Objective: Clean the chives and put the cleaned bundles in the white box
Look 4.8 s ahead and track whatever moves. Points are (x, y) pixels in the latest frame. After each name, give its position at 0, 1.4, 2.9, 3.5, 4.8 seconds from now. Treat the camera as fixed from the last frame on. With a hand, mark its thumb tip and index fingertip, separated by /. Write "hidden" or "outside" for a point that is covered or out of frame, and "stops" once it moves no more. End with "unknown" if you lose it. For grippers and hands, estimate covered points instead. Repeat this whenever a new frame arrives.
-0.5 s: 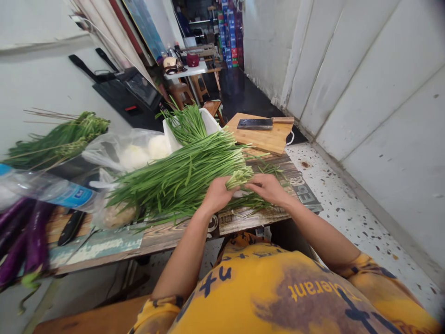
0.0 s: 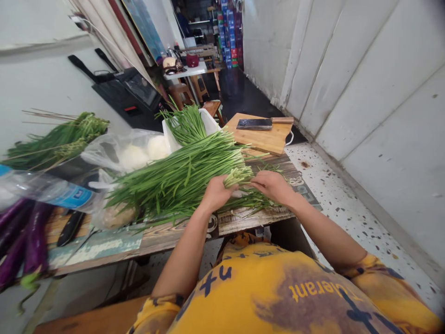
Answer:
left hand: (238, 186)/(237, 186) (238, 187)/(237, 186) (236, 184)/(237, 182) (235, 186)/(234, 181) (234, 180)/(234, 177)
right hand: (250, 185)/(250, 185) (260, 180)/(258, 185) (249, 185)/(246, 188) (246, 182)/(243, 177) (248, 185)/(246, 186)

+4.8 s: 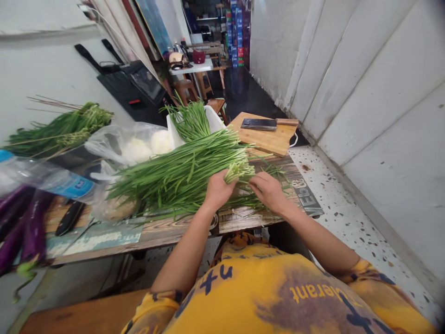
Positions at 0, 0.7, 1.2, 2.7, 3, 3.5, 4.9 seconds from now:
thick bundle of green chives: (209, 186) (210, 186) (210, 186) (208, 188) (196, 180) (165, 122) (97, 28)
left hand: (238, 178)/(237, 175) (241, 182)/(240, 180) (240, 183)/(239, 180) (238, 183)/(239, 180) (225, 176)/(224, 173) (138, 62)/(135, 74) (151, 10)/outside
right hand: (251, 184)/(249, 185) (262, 175)/(266, 183) (268, 168)/(267, 180) (247, 185)/(241, 181) (226, 181)/(217, 167) (224, 176)/(216, 164) (258, 193)/(252, 188)

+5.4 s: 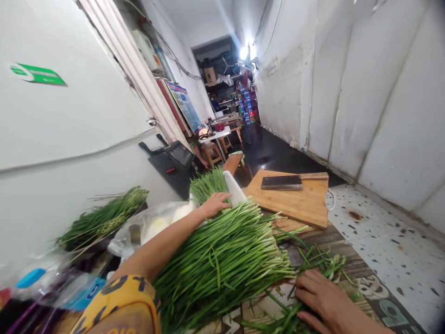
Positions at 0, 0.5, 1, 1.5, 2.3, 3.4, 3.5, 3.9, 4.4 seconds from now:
small bunch of green chives: hidden hidden hidden hidden (230, 289) outside outside outside outside
left hand: (224, 208)/(230, 207) (202, 213)/(208, 201) outside/(283, 333) (284, 299)/(284, 294) (259, 274)/(260, 264) outside outside outside outside
right hand: (300, 312)/(297, 308) (302, 294)/(299, 292) (280, 261)/(281, 263) (285, 270)/(284, 268) (306, 256)/(310, 264) outside outside outside/(280, 330) (285, 300)/(300, 303)

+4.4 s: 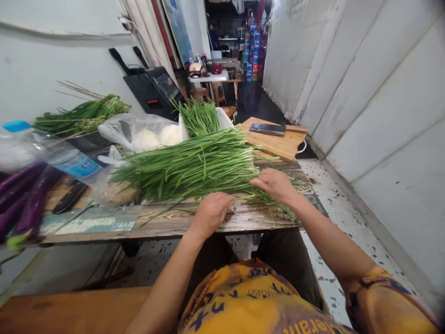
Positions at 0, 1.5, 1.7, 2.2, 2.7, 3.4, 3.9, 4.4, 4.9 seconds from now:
left hand: (231, 203)/(236, 199) (229, 199)/(230, 188) (228, 198)/(229, 185) (235, 203)/(238, 202) (223, 200)/(230, 189) (233, 202)/(238, 200) (235, 203)/(237, 202) (225, 203)/(237, 192) (230, 205)/(240, 197)
right hand: (251, 181)/(260, 188) (234, 194)/(232, 194) (236, 193)/(233, 192) (243, 198)/(248, 202) (244, 185)/(248, 189) (255, 182)/(260, 183) (256, 177)/(256, 172) (255, 179)/(258, 181) (248, 201)/(247, 196)

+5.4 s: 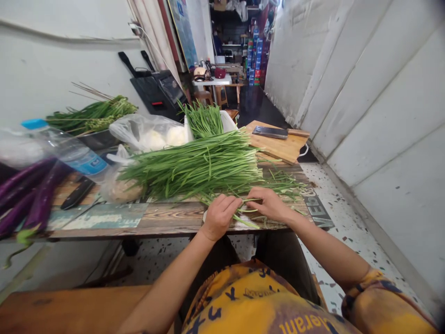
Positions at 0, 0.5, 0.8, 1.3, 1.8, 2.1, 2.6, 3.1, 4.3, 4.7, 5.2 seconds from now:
right hand: (249, 202)/(247, 204) (251, 200)/(254, 196) (268, 183)/(275, 191) (253, 195)/(261, 204) (259, 172)/(259, 171) (261, 173)/(261, 178) (264, 206)/(263, 208) (247, 204)/(254, 211) (258, 174)/(259, 177) (250, 184)/(249, 186) (256, 199)/(252, 198)

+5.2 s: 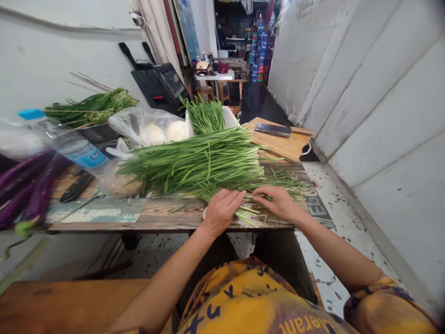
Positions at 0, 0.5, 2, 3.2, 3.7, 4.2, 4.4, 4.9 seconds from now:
left hand: (241, 203)/(247, 193) (242, 203)/(244, 198) (238, 202)/(241, 198) (236, 201)/(240, 195) (237, 202)/(245, 195) (238, 203)/(241, 200) stops
right hand: (255, 198)/(252, 197) (262, 189)/(260, 192) (264, 175)/(264, 186) (253, 170)/(254, 172) (255, 201)/(251, 202) (262, 182)/(262, 191) (262, 183)/(272, 187) (264, 172)/(263, 175)

